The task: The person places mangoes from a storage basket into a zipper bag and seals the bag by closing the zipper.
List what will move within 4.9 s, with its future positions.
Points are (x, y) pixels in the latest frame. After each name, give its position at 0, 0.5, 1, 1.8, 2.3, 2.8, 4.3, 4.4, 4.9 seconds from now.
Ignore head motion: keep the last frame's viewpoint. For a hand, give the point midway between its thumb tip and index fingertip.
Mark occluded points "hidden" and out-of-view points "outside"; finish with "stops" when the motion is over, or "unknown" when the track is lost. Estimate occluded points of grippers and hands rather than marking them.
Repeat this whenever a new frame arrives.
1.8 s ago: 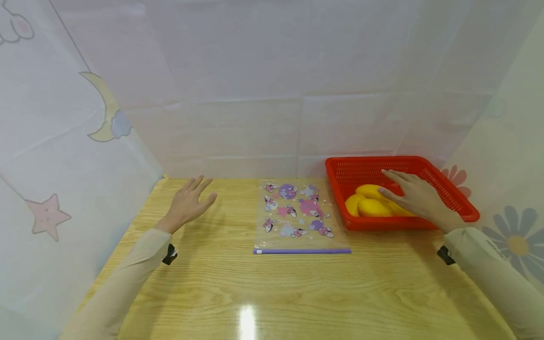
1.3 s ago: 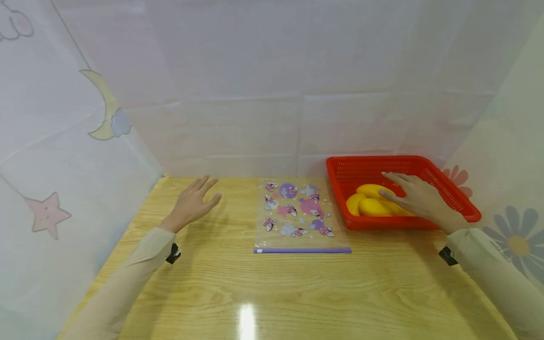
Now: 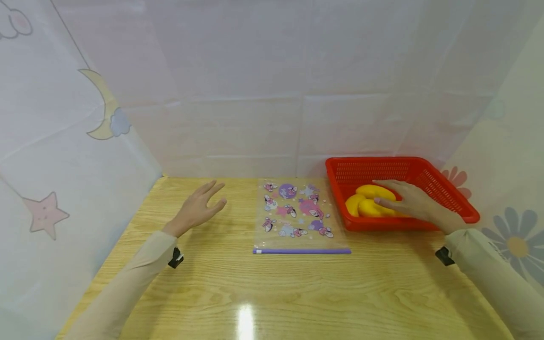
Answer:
right hand: (381, 193) (380, 197) (383, 201) (382, 203) (383, 205) stops

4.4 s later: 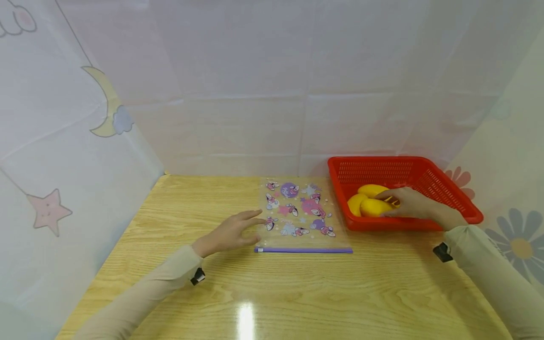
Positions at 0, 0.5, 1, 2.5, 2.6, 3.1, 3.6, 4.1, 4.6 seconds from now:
left hand: (268, 231) (269, 239) (271, 244) (275, 256) (275, 257) (276, 257) (277, 253) stops

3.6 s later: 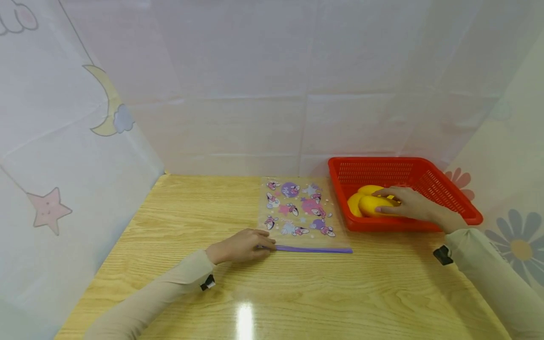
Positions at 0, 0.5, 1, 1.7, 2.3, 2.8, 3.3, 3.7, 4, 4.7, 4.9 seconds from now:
left hand: (278, 253) (278, 249) (280, 250) (281, 250) (281, 249) (282, 247) (280, 244) (281, 238) stops

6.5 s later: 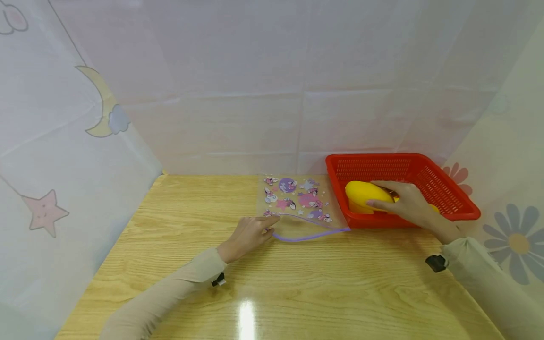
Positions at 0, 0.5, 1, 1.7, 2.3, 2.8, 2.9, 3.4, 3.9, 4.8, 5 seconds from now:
yellow mango: (368, 195) (365, 198) (361, 199) (354, 203) (348, 207) (345, 210) (344, 211) (341, 214) (337, 216) (330, 218) (329, 219)
right hand: (377, 194) (374, 196) (370, 198) (364, 202) (357, 206) (355, 210) (354, 210) (350, 213) (346, 215) (339, 218) (337, 219)

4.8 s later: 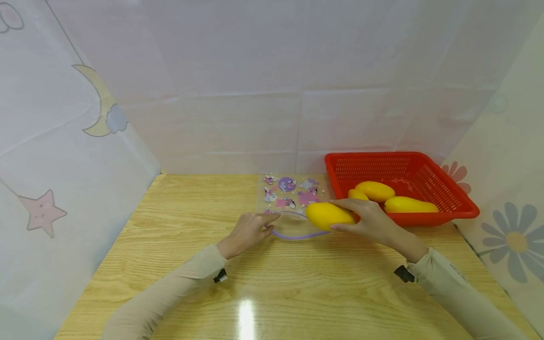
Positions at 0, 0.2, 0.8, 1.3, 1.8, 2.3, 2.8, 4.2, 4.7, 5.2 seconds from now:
yellow mango: (330, 217) (328, 218) (322, 222) (316, 225) (310, 227) (307, 228) (304, 229) stops
right hand: (339, 217) (336, 218) (329, 222) (321, 224) (315, 227) (310, 227) (308, 229) (303, 232) (305, 235) (309, 236)

